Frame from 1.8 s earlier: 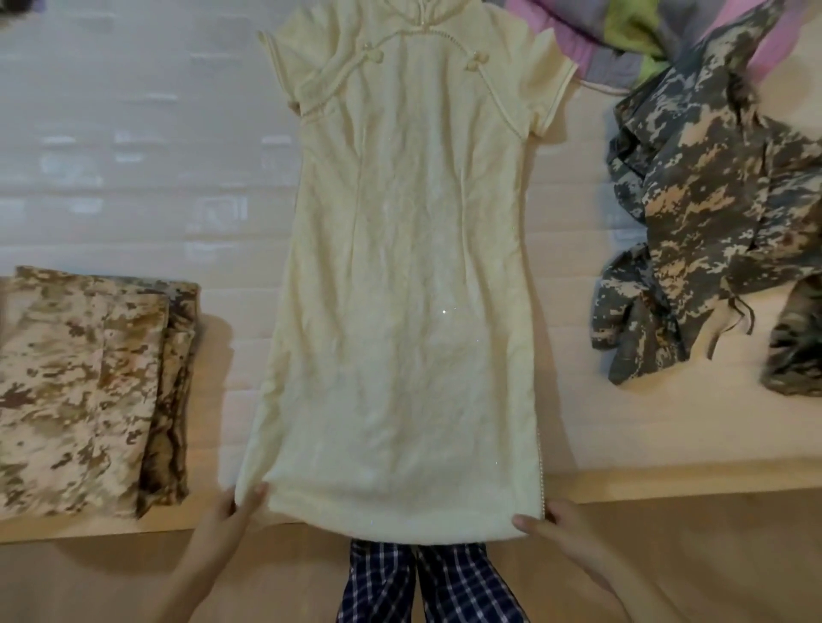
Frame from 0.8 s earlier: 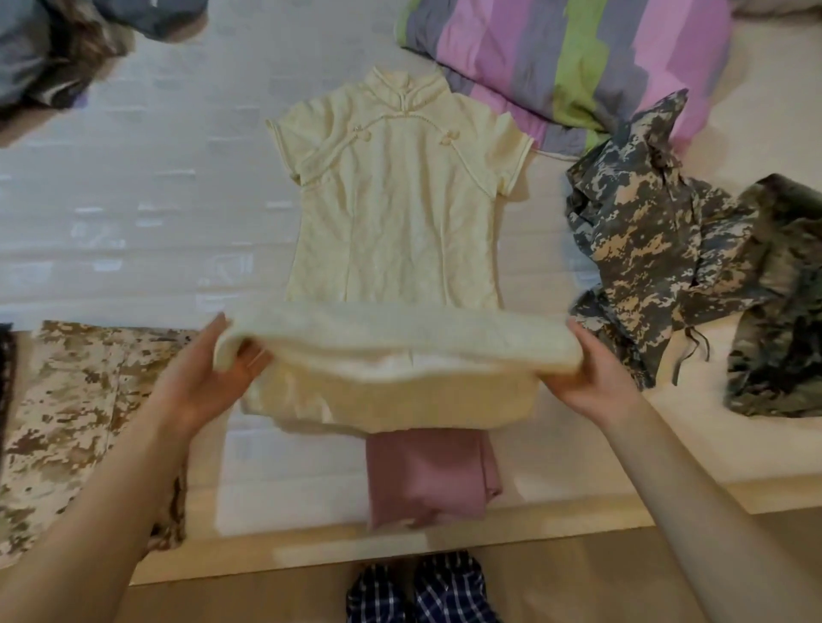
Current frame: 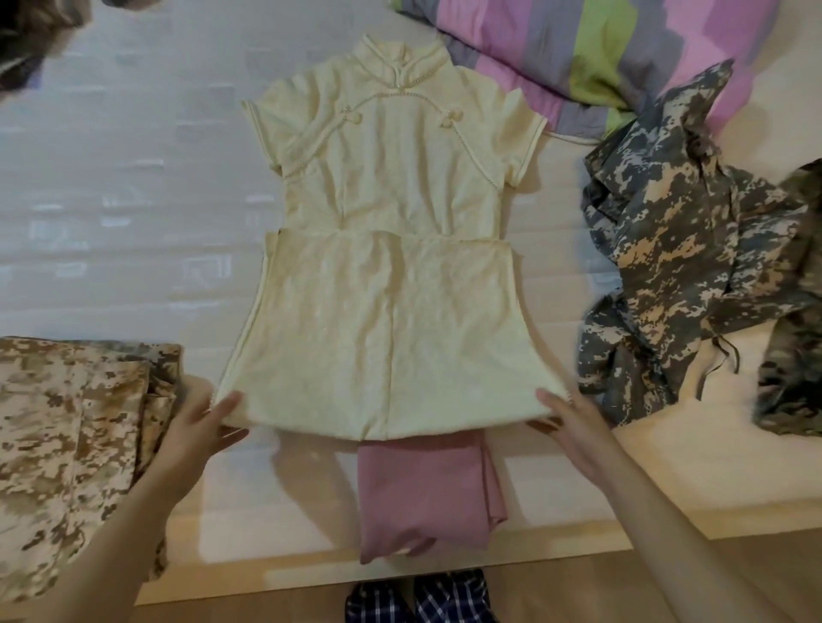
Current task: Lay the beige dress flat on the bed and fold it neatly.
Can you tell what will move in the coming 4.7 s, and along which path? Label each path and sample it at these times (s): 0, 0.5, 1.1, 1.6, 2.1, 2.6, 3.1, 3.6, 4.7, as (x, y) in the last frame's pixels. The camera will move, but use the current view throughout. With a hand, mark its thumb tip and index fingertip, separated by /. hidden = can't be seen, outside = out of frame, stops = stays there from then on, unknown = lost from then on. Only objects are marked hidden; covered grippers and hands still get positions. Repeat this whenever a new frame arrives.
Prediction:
beige dress: (392, 263) (405, 317) (407, 323) (406, 330) (400, 267) (421, 256) (414, 252) (413, 264) (417, 375)
left hand: (235, 396)/(242, 403) (245, 500)/(245, 506) (258, 506)/(251, 530) (304, 308)/(279, 297) (275, 173)/(270, 182) (384, 203)/(370, 178) (383, 205)/(368, 179) (321, 146)/(282, 141) (332, 278)/(335, 273)
right hand: (536, 395)/(529, 385) (574, 465)/(576, 455) (578, 485)/(581, 490) (492, 283)/(519, 258) (506, 204)/(540, 189) (516, 202)/(543, 188) (463, 153)/(469, 155) (456, 141)/(465, 135) (500, 259)/(494, 254)

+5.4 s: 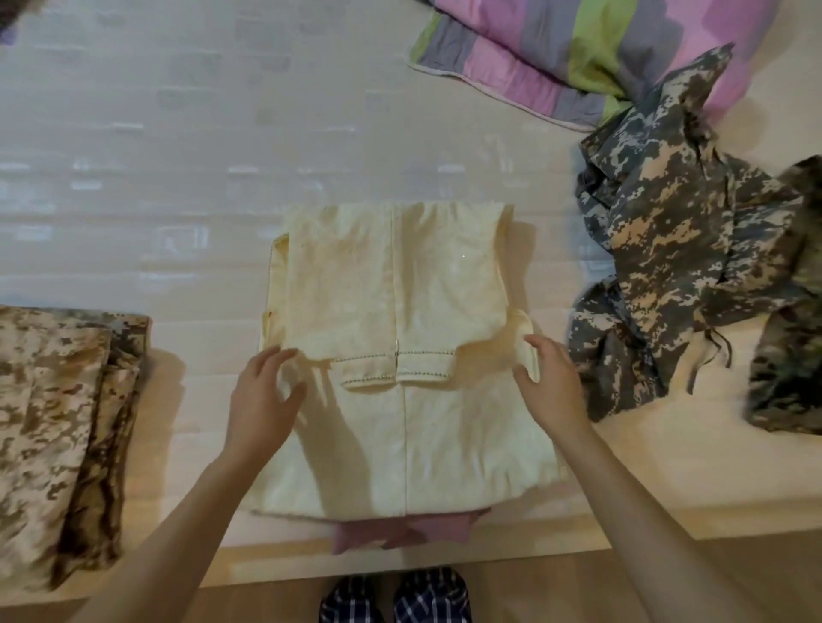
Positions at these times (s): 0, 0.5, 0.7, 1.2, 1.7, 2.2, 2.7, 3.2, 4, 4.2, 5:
beige dress: (401, 360) (400, 363) (398, 380) (402, 375) (400, 368) (400, 333) (397, 286) (400, 290) (383, 239) (386, 243) (363, 255)
left hand: (302, 386)/(294, 355) (266, 467)/(267, 466) (234, 538)/(241, 531) (247, 545)/(242, 544) (250, 579)/(287, 503) (165, 411)/(181, 396) (260, 230)/(227, 208) (332, 236)/(323, 216) (302, 303)/(298, 266) (260, 247)/(207, 243) (312, 226)/(305, 197)
right hand: (515, 365)/(524, 338) (536, 450)/(533, 439) (562, 516)/(552, 495) (544, 498)/(549, 487) (544, 555)/(523, 493) (618, 387)/(606, 370) (522, 234)/(544, 212) (464, 234)/(475, 216) (456, 286)/(455, 256) (382, 227)/(391, 185) (289, 176)/(280, 183)

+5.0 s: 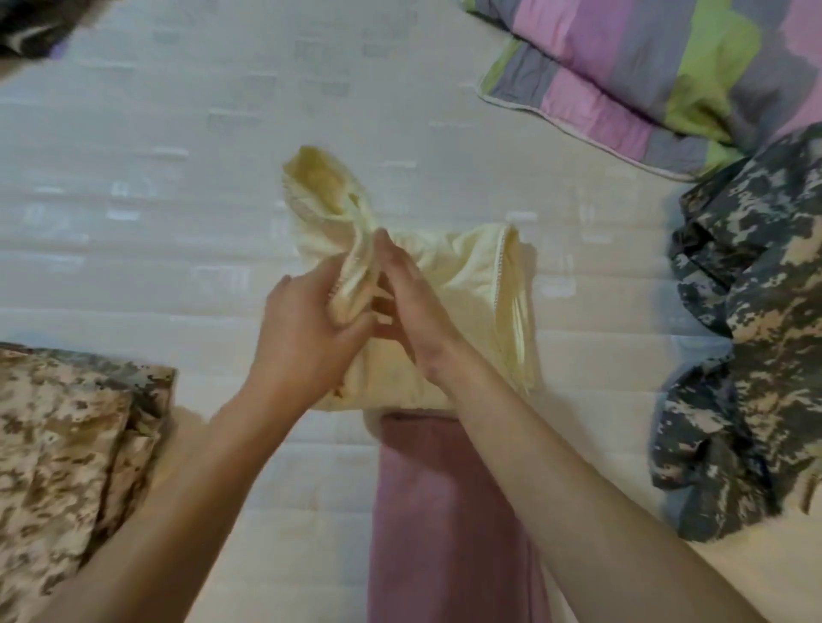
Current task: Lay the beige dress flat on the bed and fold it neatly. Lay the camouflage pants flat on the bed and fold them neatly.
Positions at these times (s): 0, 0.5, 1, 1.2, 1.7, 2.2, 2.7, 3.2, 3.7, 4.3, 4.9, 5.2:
beige dress: (411, 302) (448, 308) (445, 304) (445, 302) (440, 304) (334, 414) (351, 411) stops
folded pink garment: (443, 533) (443, 533) (443, 533) (443, 533) (477, 569) (450, 519) (395, 522) (444, 557) stops
gray digital camouflage pants: (751, 321) (751, 321) (751, 321) (751, 321) (751, 321) (751, 321) (751, 321) (751, 321) (754, 312) outside outside hidden
left hand: (378, 308)/(370, 267) (424, 323)/(402, 273) (440, 260)/(444, 214) (414, 291)/(355, 251) (428, 378)/(409, 348) (363, 544)/(370, 528) (293, 585)/(308, 547) (641, 534)/(640, 493) outside/(807, 356) unknown
right hand: (354, 243)/(340, 244) (493, 295)/(519, 293) (463, 322)/(483, 280) (529, 359)/(561, 336) (493, 618)/(501, 574) (496, 549)/(511, 492) (458, 536)/(483, 482) outside outside outside unknown

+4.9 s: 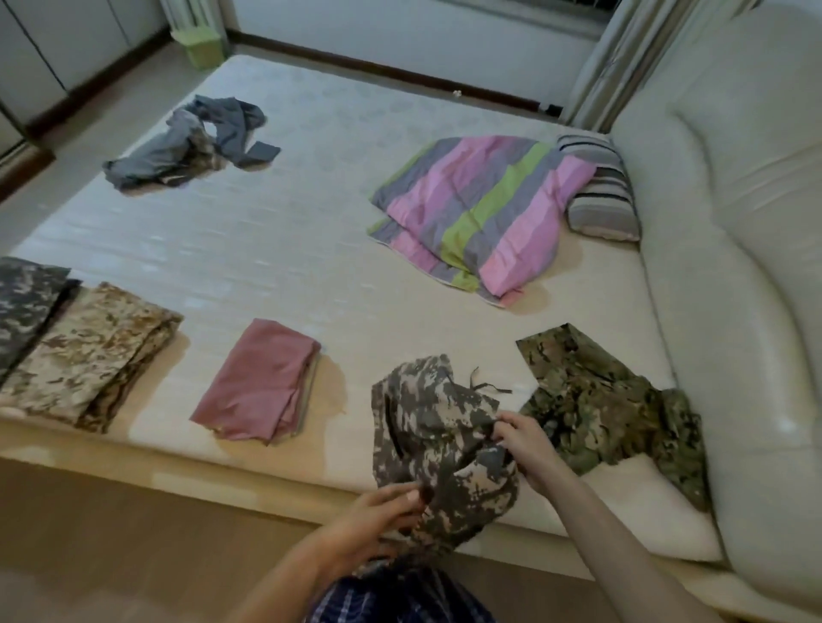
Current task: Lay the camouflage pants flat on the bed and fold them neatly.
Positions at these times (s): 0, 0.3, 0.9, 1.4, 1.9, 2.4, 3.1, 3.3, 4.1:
gray digital camouflage pants: (439, 450) (463, 408) (542, 334) (528, 266) (547, 302) (527, 253) (585, 215) (582, 225) (625, 181)
left hand: (420, 496)/(425, 496) (409, 363)/(447, 389) (597, 311)/(551, 270) (560, 217)/(534, 211) (741, 11)/(640, 75) outside/(466, 1) outside outside outside
right hand: (494, 432)/(491, 442) (539, 445)/(518, 449) (632, 312)/(646, 271) (469, 279)/(469, 238) (618, 250)/(594, 227) (757, 207)/(722, 188) outside outside outside

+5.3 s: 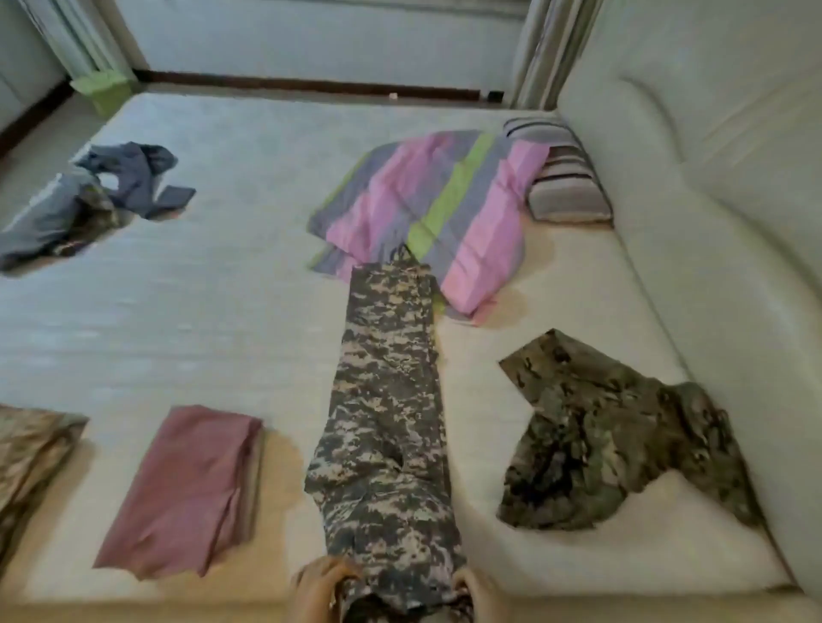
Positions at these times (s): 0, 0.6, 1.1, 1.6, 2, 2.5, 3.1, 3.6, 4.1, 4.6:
gray digital camouflage pants: hidden (384, 454) (386, 437) (387, 460) (399, 462) (398, 453) (400, 409) (402, 378) (406, 372) (413, 356)

